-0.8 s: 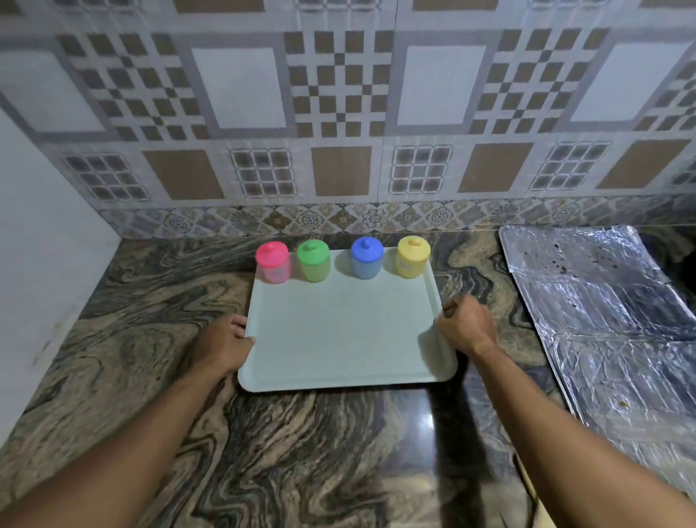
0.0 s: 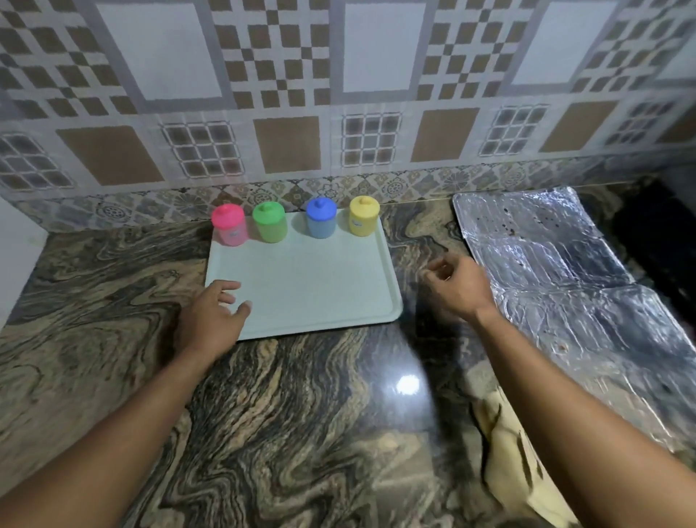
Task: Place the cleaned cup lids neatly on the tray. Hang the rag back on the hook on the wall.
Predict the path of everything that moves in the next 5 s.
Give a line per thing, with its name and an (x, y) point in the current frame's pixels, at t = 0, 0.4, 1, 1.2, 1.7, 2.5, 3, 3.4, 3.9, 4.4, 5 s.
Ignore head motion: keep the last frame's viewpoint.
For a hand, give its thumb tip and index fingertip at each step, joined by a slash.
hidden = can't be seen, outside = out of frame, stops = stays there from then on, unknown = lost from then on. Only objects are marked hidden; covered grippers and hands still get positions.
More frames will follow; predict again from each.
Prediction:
yellow rag: (520, 457) (520, 457) (507, 451) (514, 438) (451, 403) (350, 449) outside hidden hidden hidden hidden
left hand: (249, 303)/(240, 289) (426, 379)/(434, 365) (486, 413)/(493, 403) (494, 431)/(500, 408) (408, 457)/(379, 400) (223, 471)/(250, 422) unknown
right hand: (426, 273)/(429, 274) (539, 397)/(544, 408) (551, 440)/(551, 449) (581, 423)/(561, 444) (504, 338)/(496, 377) (393, 326)/(357, 424) (211, 431)/(183, 434) unknown

